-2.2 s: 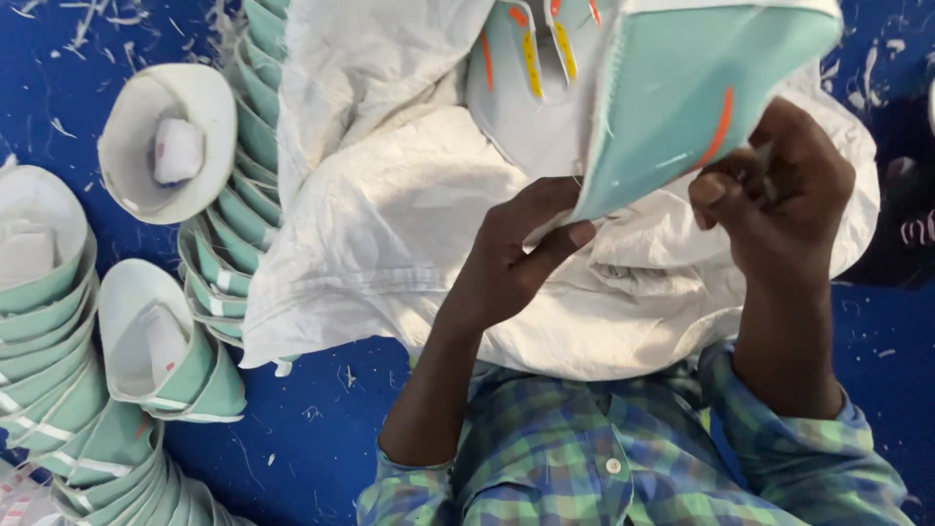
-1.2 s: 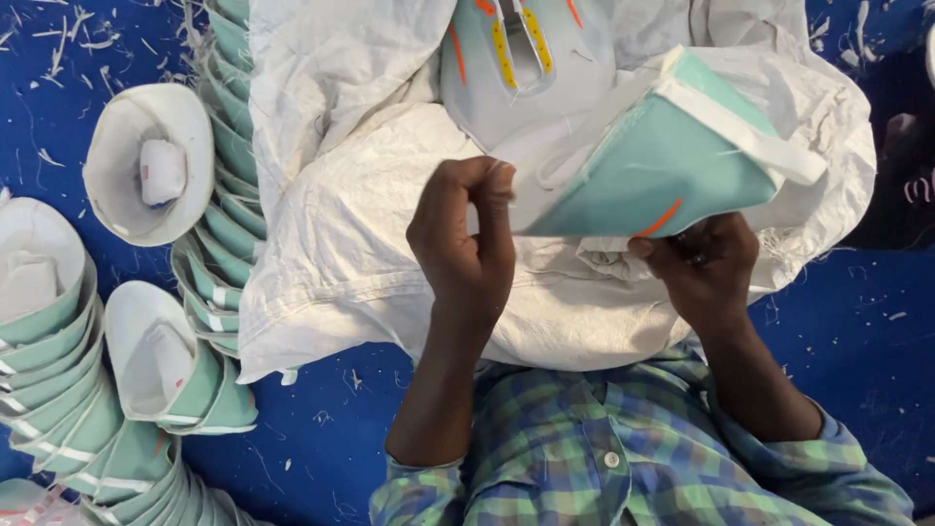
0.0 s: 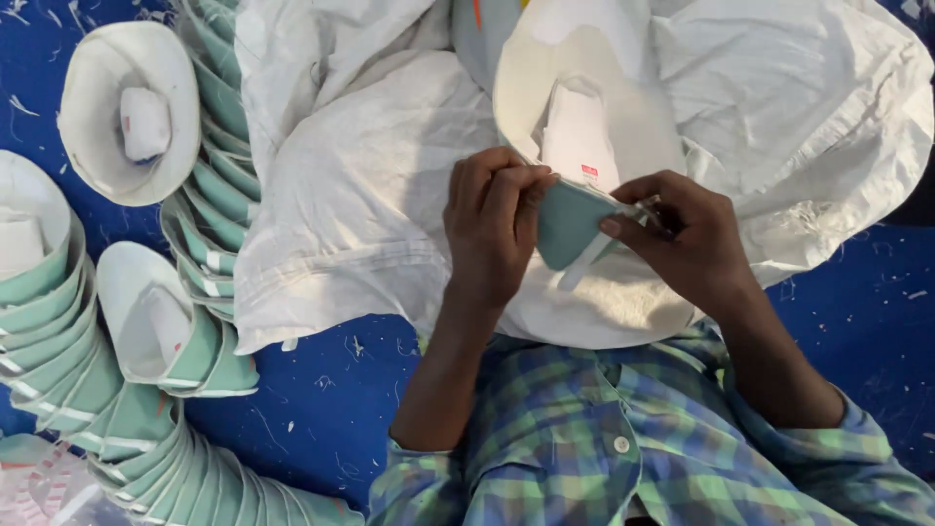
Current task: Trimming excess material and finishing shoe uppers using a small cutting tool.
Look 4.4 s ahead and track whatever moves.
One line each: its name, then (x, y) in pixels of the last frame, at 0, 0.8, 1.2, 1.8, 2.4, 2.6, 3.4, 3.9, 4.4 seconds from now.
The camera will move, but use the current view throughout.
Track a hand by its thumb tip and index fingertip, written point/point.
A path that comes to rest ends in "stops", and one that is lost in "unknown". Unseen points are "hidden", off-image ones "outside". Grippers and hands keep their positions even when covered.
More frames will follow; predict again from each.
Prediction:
mint green shoe upper with white lining: (587, 139) (647, 96) (637, 99) (644, 129) (660, 90) (624, 84) (564, 83) (571, 97) (578, 99)
small dark thread snips: (652, 218) (664, 162) (666, 161) (721, 182) (793, 113) (763, 125) (771, 158) (662, 152) (672, 153)
left hand: (550, 178)/(540, 172) (615, 155)/(609, 157) (625, 156)/(615, 152) (600, 139)/(604, 134) (611, 222)/(563, 130) (605, 201)/(550, 123) (559, 172)/(500, 121) (565, 170)/(514, 127) (580, 181)/(532, 136)
right hand: (606, 228)/(619, 201) (640, 176)/(665, 137) (645, 169)/(668, 137) (655, 206)/(700, 134) (718, 112)/(730, 105) (719, 108)/(708, 80) (705, 167)/(704, 175) (636, 158)/(660, 110) (637, 149)/(654, 128)

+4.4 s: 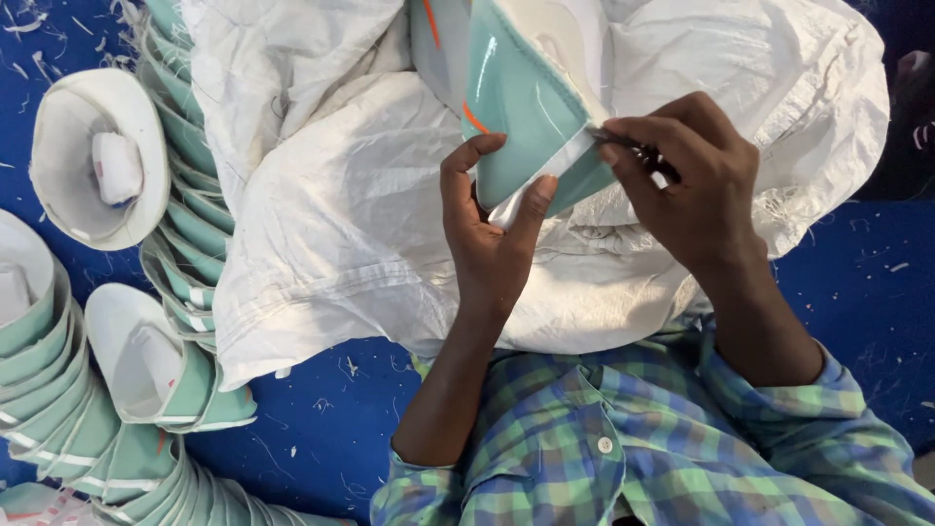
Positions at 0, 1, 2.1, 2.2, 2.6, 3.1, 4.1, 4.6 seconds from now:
mint green shoe upper with white lining: (541, 102) (575, 92) (565, 94) (560, 93) (554, 92) (518, 96) stops
small dark thread snips: (637, 150) hidden (726, 127) (681, 147) (667, 147) (633, 145) (633, 149) (609, 188)
left hand: (547, 184)/(498, 141) (582, 197)/(547, 148) (565, 191)/(531, 140) (560, 188)/(526, 140) (541, 200)/(507, 157) (484, 209)/(451, 170) (575, 181)/(565, 175) (576, 154)/(556, 154)
right hand: (602, 149)/(617, 127) (700, 104)/(715, 96) (677, 122)/(686, 86) (644, 157)/(640, 99) (622, 158)/(629, 139) (595, 158)/(596, 142) (617, 143)/(597, 123) (582, 195)/(583, 170)

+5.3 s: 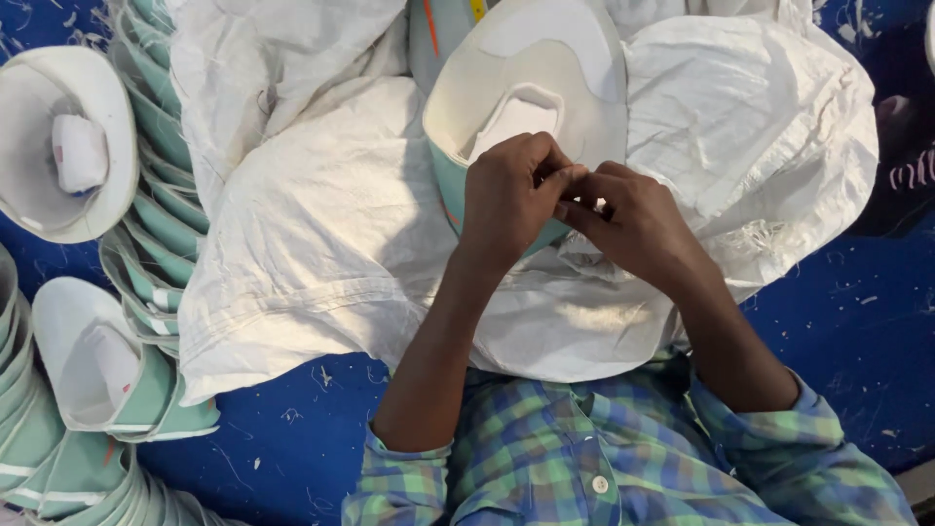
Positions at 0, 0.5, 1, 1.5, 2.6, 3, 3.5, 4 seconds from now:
mint green shoe upper with white lining: (529, 117) (538, 138) (523, 177) (545, 209) (543, 199) (542, 196) stops
small dark thread snips: (592, 203) (586, 229) (560, 302) (595, 181) (645, 141) (658, 130) (587, 181) (604, 171)
left hand: (583, 171)/(561, 173) (489, 166)/(485, 158) (266, 150)/(182, 150) (532, 145)/(519, 146) (413, 84)/(379, 72) (573, 187)/(572, 187) (571, 152)/(561, 148) (548, 117)/(543, 114)
right hand: (564, 212)/(572, 196) (558, 251)/(563, 204) (550, 311)/(547, 286) (581, 195)/(581, 155) (625, 142)/(646, 119) (653, 132)/(659, 99) (577, 187)/(586, 173) (582, 175)/(600, 159)

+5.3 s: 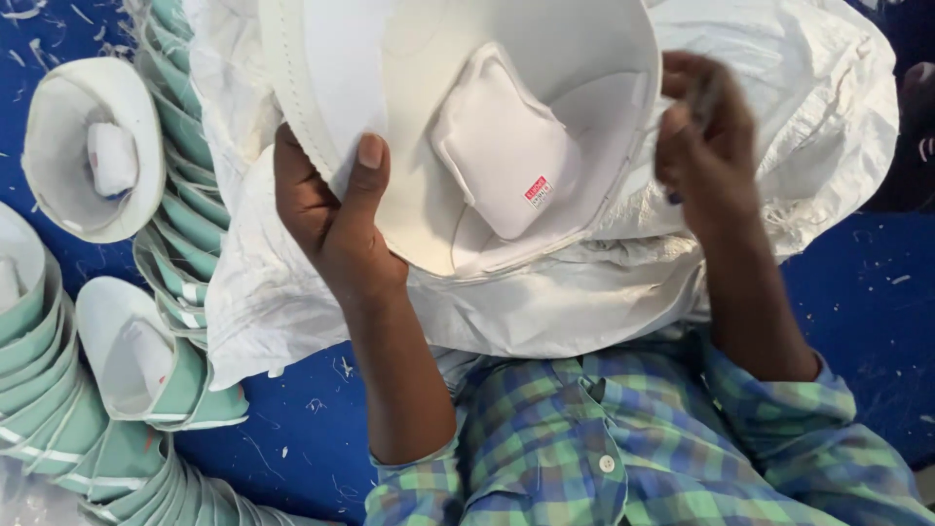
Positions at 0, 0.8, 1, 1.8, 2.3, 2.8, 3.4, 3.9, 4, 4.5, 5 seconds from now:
mint green shoe upper with white lining: (475, 124) (502, 150) (493, 152) (570, 168) (595, 139) (597, 142) (583, 150) (612, 152) (616, 151) (560, 267) (576, 243)
small dark thread snips: (698, 117) (675, 106) (699, 103) (722, 125) (736, 137) (737, 143) (702, 249) (697, 238) (698, 243) (707, 207) (716, 168)
left hand: (375, 140)/(334, 103) (398, 197)/(428, 137) (379, 152)/(417, 112) (506, 115)/(506, 69) (672, 269)/(678, 207) (682, 226)/(671, 220) (670, 220)/(653, 216) (497, 151)/(439, 98) (534, 162)/(489, 102) (506, 155)/(550, 99) (589, 111)/(583, 107)
right hand: (665, 96)/(664, 62) (635, 109)/(646, 108) (664, 88)/(673, 93) (681, 157)/(668, 112) (682, 143)/(729, 85) (738, 152)/(778, 87) (664, 237)/(674, 225) (672, 249)/(684, 214) (671, 254)/(682, 219) (640, 203)/(655, 118) (664, 176)/(661, 153)

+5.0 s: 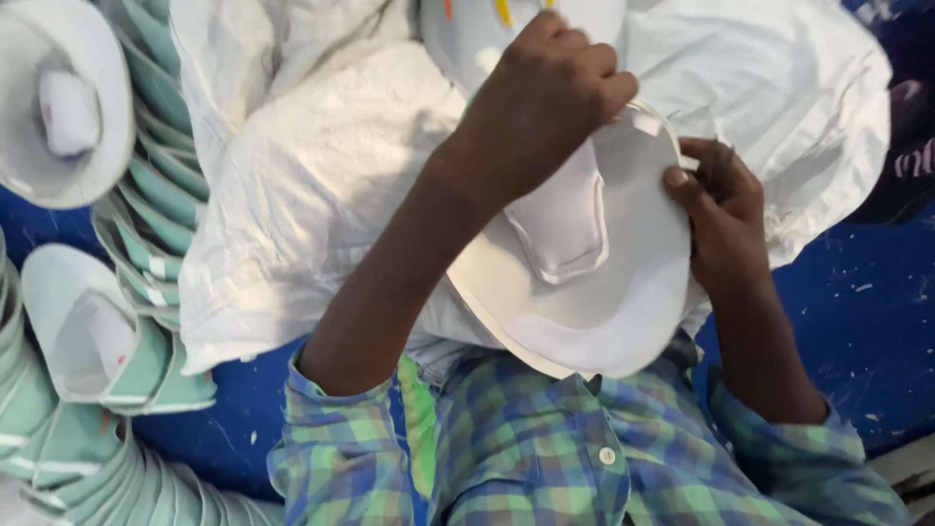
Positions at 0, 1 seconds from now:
mint green shoe upper with white lining: (573, 234) (542, 182)
small dark thread snips: (716, 169) (668, 197)
left hand: (606, 98)/(601, 93) (575, 131)/(580, 133)
right hand: (666, 173)/(663, 150) (638, 196)/(648, 168)

